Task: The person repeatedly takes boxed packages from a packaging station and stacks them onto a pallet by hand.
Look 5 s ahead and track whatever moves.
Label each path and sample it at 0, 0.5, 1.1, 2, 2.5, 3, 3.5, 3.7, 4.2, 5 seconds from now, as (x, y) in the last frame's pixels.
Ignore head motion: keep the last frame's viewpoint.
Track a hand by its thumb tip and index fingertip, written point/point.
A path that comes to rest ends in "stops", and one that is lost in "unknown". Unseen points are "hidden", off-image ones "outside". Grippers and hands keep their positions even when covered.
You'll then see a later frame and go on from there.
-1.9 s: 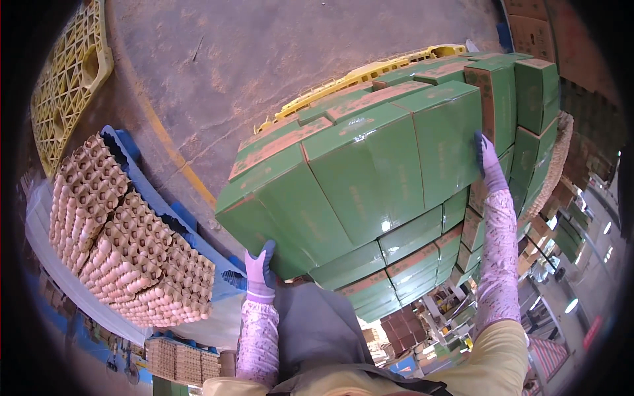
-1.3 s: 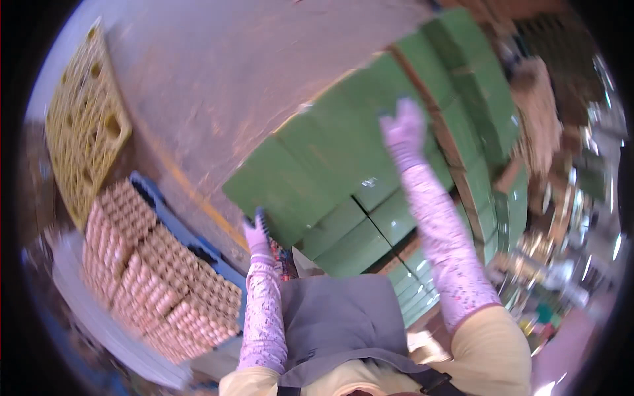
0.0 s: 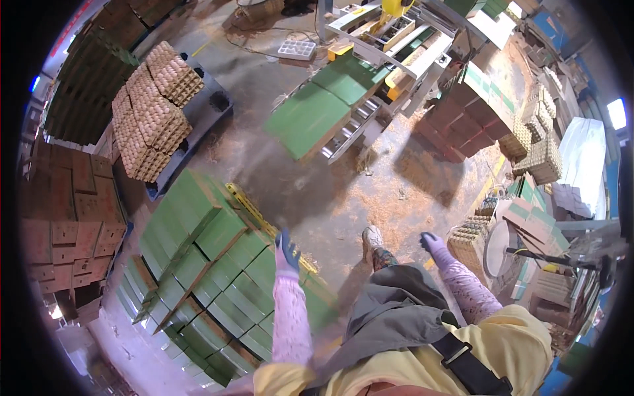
green carton: (305, 120) (300, 124) (221, 117) (284, 62) (294, 78) (280, 93) (263, 95) (277, 61) (277, 99) (274, 376)
green carton: (347, 79) (347, 79) (331, 99) (357, 111) (480, 137) (427, 33) (427, 33) (427, 33) (427, 33) hidden
green carton: hidden hidden (358, 77) (358, 77) (358, 77) (358, 77) (350, 120) (385, 112) (386, 109) (280, 291)
green carton: hidden hidden hidden hidden hidden (347, 62) (347, 62) (347, 62) (331, 86) (264, 353)
left hand: (277, 236)/(281, 231) (277, 137)/(281, 136) (201, 147)/(212, 145) (260, 76)/(265, 78) (266, 96)/(275, 96) (257, 113)/(263, 113) (240, 112)/(246, 110) (263, 79)/(260, 83) (256, 118)/(248, 123) (300, 390)/(295, 385)
right hand: (422, 236)/(418, 236) (412, 201)/(407, 204) (348, 122)/(343, 126) (382, 172)/(392, 169) (502, 201)/(499, 200) (411, 96)/(405, 108) (381, 158)/(376, 160) (415, 148)/(410, 148) (409, 132)/(408, 130) (289, 271)/(283, 263)

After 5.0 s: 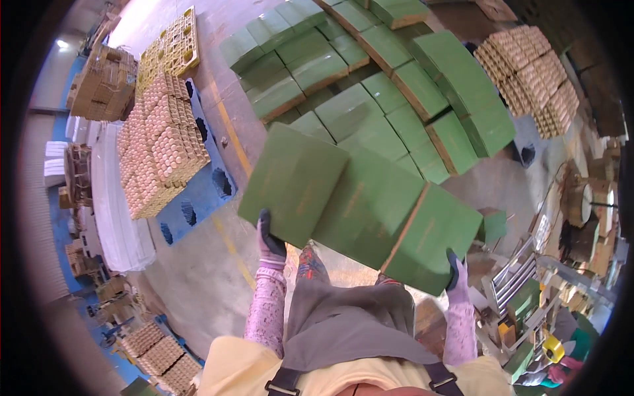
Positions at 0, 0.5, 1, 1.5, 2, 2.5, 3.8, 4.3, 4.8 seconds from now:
green carton: (292, 183) (214, 105) (245, 78) (246, 74) (252, 75) stops
green carton: (434, 240) (333, 62) (328, 35) (309, 31) (321, 35) stops
green carton: (369, 206) (250, 70) (280, 52) (274, 48) (286, 55) stops
green carton: hidden hidden hidden hidden (520, 229) (522, 256) (282, 133) (273, 112) (274, 112)
green carton: hidden hidden hidden hidden hidden (529, 293) (380, 143) (315, 91) (306, 87)
left hand: (262, 215)/(267, 203) (207, 133)/(215, 125) (253, 92)/(253, 103) (259, 94)/(259, 99) (303, 136)/(304, 139) (499, 224)/(497, 226) (273, 161)/(280, 154) (274, 130)/(273, 141) (298, 145)/(296, 150)
right hand: (450, 254)/(451, 243) (359, 55)/(358, 54) (339, 44)/(348, 30) (326, 46)/(331, 32) (391, 209)/(406, 209) (511, 277)/(518, 280) (411, 168)/(412, 160) (338, 99)/(346, 95) (353, 169)/(356, 165)

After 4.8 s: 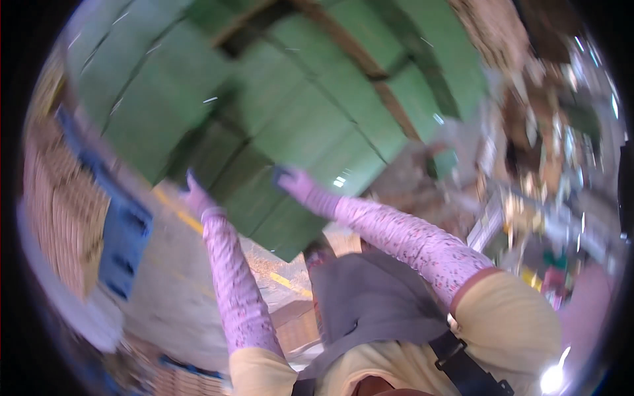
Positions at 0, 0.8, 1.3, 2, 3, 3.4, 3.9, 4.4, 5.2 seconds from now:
green carton: hidden (510, 250) (505, 219) (262, 2) (254, 4) stops
left hand: (205, 153)/(204, 156) (371, 231)/(363, 227) (327, 206)/(299, 198) (295, 183)/(264, 166) (276, 285)/(263, 284) (283, 299)/(264, 291) (379, 249)/(364, 234) (423, 200)/(418, 185) (497, 225)/(490, 216)
right hand: (297, 170)/(300, 158) (498, 260)/(490, 254) (486, 253)/(481, 243) (300, 8)/outside (433, 272)/(434, 270) (414, 287)/(409, 282) (392, 316)/(385, 315) (432, 303)/(428, 299) (487, 255)/(478, 247)

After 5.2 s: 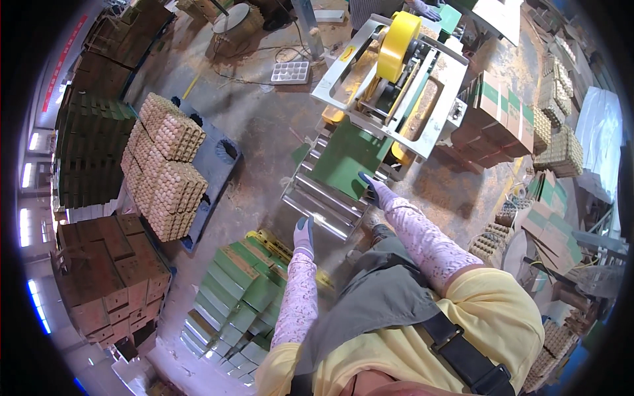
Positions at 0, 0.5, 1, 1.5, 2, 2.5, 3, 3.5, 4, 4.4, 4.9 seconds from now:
green carton: (349, 160) (325, 197) (295, 274) (333, 363) (323, 365) stops
green carton: hidden (364, 135) (353, 157) (315, 224) (297, 352) stops
green carton: hidden hidden hidden hidden hidden hidden (315, 292) (323, 212) (302, 251) (273, 348) (268, 343)
left hand: (309, 218)/(307, 219) (289, 223)/(301, 227) (292, 310)/(296, 293) (358, 365)/(355, 361) (345, 361)/(347, 358) (334, 363)/(339, 358) (340, 355)/(347, 355) (337, 363)/(341, 368) (331, 359)/(329, 368) (318, 350)/(309, 356) (318, 347)/(310, 353)
right hand: (362, 175)/(360, 181) (337, 220)/(331, 221) (365, 161)/(360, 166) (335, 220)/(334, 222) (292, 339)/(289, 331) (296, 338)/(285, 330) (356, 311)/(344, 306) (355, 201)/(360, 185) (318, 231)/(318, 231) (268, 335)/(261, 327) (268, 333)/(258, 331)

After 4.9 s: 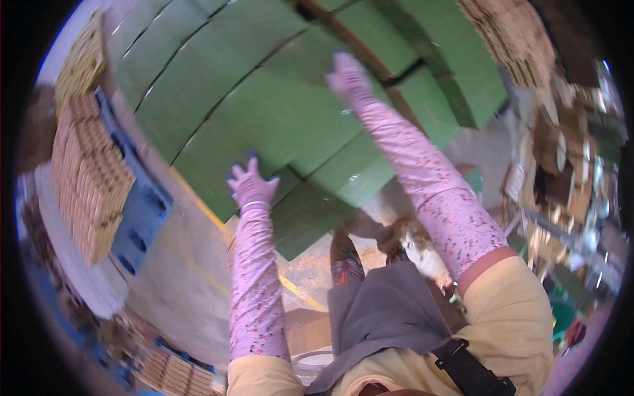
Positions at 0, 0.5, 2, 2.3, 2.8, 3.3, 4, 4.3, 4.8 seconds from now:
green carton: (312, 71) (321, 82) stops
green carton: hidden (502, 242) (506, 289) (530, 284) (533, 299) (530, 285) (294, 278) (274, 230) (276, 227)
green carton: hidden (523, 271) (556, 284) (558, 286) (566, 288) (570, 302) (402, 225) (319, 180) (327, 184)
left hand: (276, 180)/(251, 155) (377, 191)/(356, 165) (463, 330)/(470, 291) (490, 319)/(503, 281) (505, 339)/(511, 300) (492, 310)/(499, 293) (293, 298)/(297, 284) (291, 249)/(302, 237) (287, 248)/(296, 241)
right hand: (326, 75)/(335, 53) (438, 295)/(441, 287) (550, 304)/(550, 293) (548, 312)/(547, 301) (555, 313)/(554, 300) (559, 323)/(561, 313) (435, 229)/(424, 222) (349, 184)/(355, 155) (363, 206)/(379, 181)

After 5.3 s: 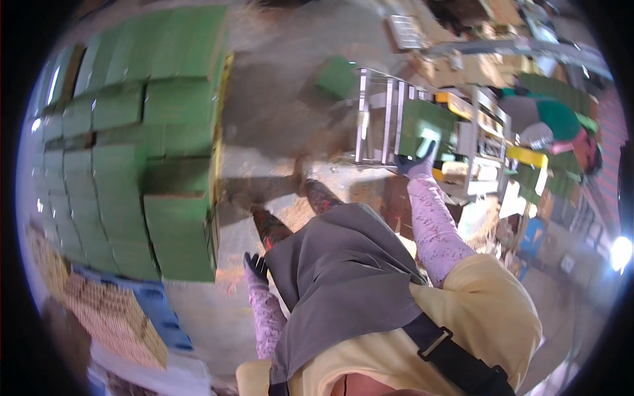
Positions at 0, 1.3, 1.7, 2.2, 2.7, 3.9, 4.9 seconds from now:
green carton: (183, 257) (187, 250) (185, 243) (185, 243) (185, 243) (185, 243) hidden
green carton: (426, 131) (175, 158) (173, 158) hidden hidden hidden hidden
green carton: hidden hidden (423, 130) (423, 130) (401, 122) (120, 117) hidden
green carton: hidden hidden hidden hidden (427, 133) (187, 127) hidden
left hand: (244, 256)/(246, 253) (191, 258)/(192, 259) (190, 254)/(183, 267) (329, 122)/(315, 116) (352, 109)/(351, 108) (116, 156)/(125, 145) (311, 113)/(290, 96)
right hand: (436, 141)/(413, 144) (205, 151)/(201, 116) (242, 225)/(241, 199) (403, 202)/(403, 200) (437, 166)/(423, 164) (205, 139)/(209, 127) (356, 184)/(354, 181)

